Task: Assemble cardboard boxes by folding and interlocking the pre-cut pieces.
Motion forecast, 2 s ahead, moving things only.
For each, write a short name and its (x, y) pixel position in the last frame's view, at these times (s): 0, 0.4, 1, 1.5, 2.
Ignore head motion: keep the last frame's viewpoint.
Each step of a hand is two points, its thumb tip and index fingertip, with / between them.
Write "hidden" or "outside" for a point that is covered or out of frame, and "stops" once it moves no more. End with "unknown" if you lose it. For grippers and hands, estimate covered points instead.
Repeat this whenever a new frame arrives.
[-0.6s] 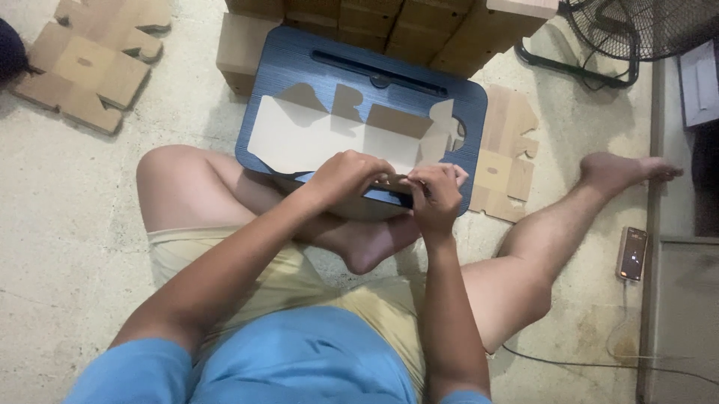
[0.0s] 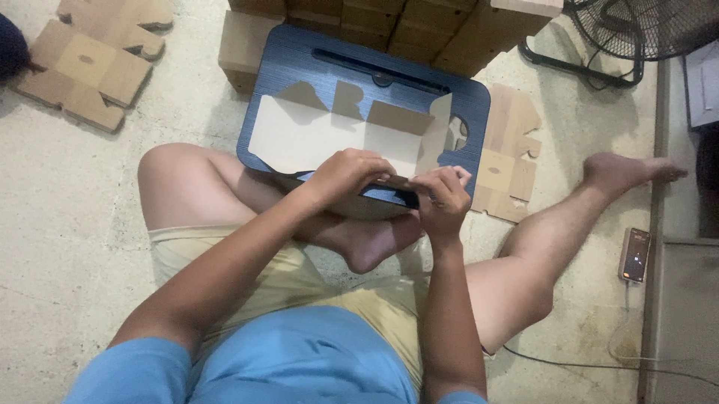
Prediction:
left hand: (385, 175)/(394, 179) (388, 182)/(396, 183) (320, 202)/(331, 170) (377, 176)/(366, 172) (385, 173)/(371, 177)
right hand: (409, 174)/(411, 179) (401, 173)/(399, 182) stops

